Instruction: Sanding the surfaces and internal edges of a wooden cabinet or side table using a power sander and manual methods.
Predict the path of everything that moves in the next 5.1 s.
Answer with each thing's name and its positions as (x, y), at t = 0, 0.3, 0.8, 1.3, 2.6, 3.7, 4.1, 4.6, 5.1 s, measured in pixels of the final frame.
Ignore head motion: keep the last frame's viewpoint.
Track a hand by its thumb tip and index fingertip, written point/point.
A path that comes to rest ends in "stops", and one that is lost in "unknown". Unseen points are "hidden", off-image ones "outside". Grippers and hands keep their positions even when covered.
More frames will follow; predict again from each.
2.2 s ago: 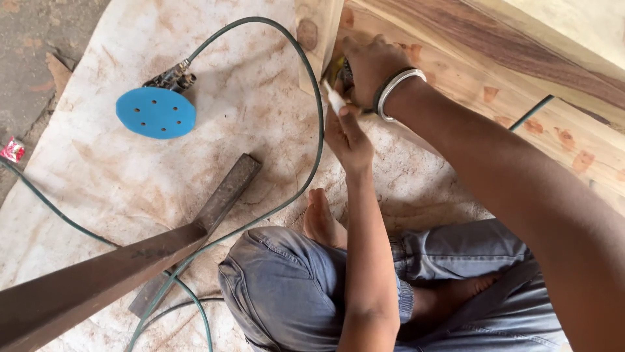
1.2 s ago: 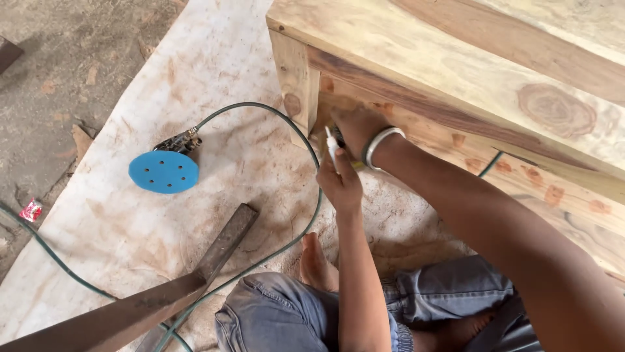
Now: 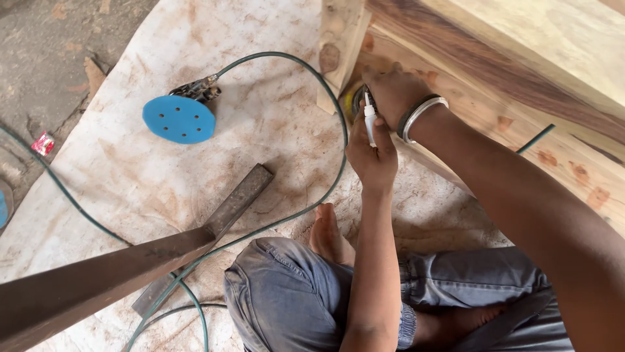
black power sander with yellow pad: (361, 101) (367, 100) (425, 112) (509, 130) (491, 130) stops
small white glue bottle: (370, 117) (381, 122) (388, 132) (436, 146) (455, 138) (444, 143) (445, 142) (445, 141) (440, 140)
left hand: (377, 115)/(370, 98) (388, 122)/(379, 108) (393, 136)/(401, 128) (441, 152)/(432, 135) (357, 113)/(359, 111) (329, 96)/(319, 100) (326, 98)/(322, 102) (327, 95)/(321, 101) (355, 88)/(307, 97)
right hand: (375, 104)/(375, 83) (378, 109)/(376, 79) (422, 134)/(433, 78) (498, 144)/(541, 112) (444, 138)/(452, 134) (434, 143)/(443, 145) (433, 141)/(444, 144) (434, 142)/(445, 141) (430, 141)/(441, 139)

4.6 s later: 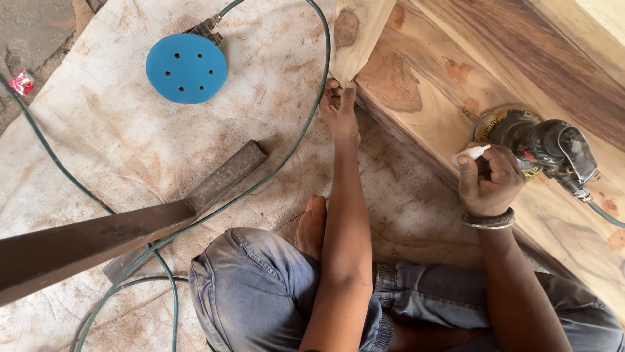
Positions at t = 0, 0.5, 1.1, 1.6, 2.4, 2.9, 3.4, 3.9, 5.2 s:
left hand: (349, 81)/(342, 86) (381, 78)/(327, 80) (460, 20)/(436, 2) (433, 27)/outside (460, 41)/(419, 7) (435, 56)/(425, 17) (458, 60)/(430, 22) (420, 72)/(397, 42) (381, 92)/(357, 86)
right hand: (457, 153)/(469, 152) (453, 151)/(465, 150) (461, 155)/(469, 155) (463, 155)/(469, 155) (460, 155)/(468, 153) (454, 154)/(462, 153) (455, 155)/(464, 154) (455, 159)/(464, 156) (452, 159)/(456, 157)

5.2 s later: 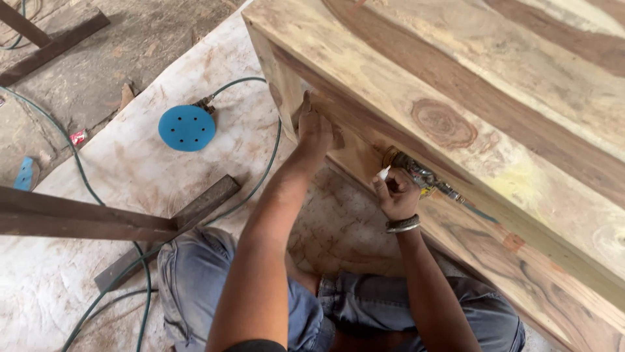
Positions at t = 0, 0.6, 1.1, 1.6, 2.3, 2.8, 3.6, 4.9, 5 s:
small white glue bottle: (382, 175) (384, 173) (385, 172) (386, 172) (393, 172) (386, 171) (390, 164) (390, 171) (389, 170)
left hand: (329, 134)/(314, 131) (306, 154)/(312, 126) (312, 152)/(325, 109) (378, 116)/(354, 109) (362, 117)/(329, 108) (376, 106)/(348, 80) (365, 134)/(349, 97) (329, 148)/(314, 125) (325, 146)/(311, 124)
right hand: (375, 175)/(382, 175) (376, 172)/(382, 173) (378, 171)/(383, 171) (376, 172)/(383, 173) (386, 172)/(389, 173) (378, 168)/(383, 169) (384, 163)/(388, 162) (387, 167)/(388, 167) (386, 167)/(387, 168)

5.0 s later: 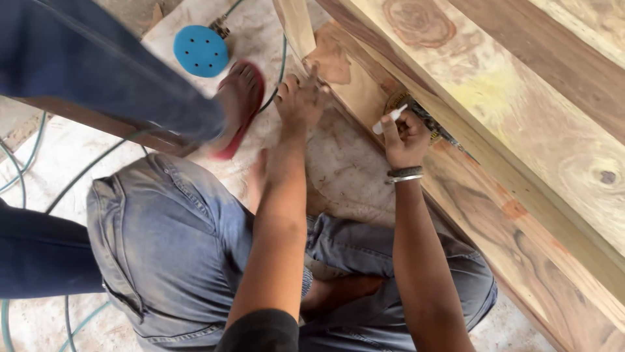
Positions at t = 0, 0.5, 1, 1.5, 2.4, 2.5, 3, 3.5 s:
left hand: (327, 92)/(315, 67) (320, 84)/(312, 61) (313, 80)/(302, 57) (297, 100)/(298, 58) (275, 96)/(293, 62) (278, 92)/(294, 60) (264, 96)/(283, 61) (298, 94)/(297, 54)

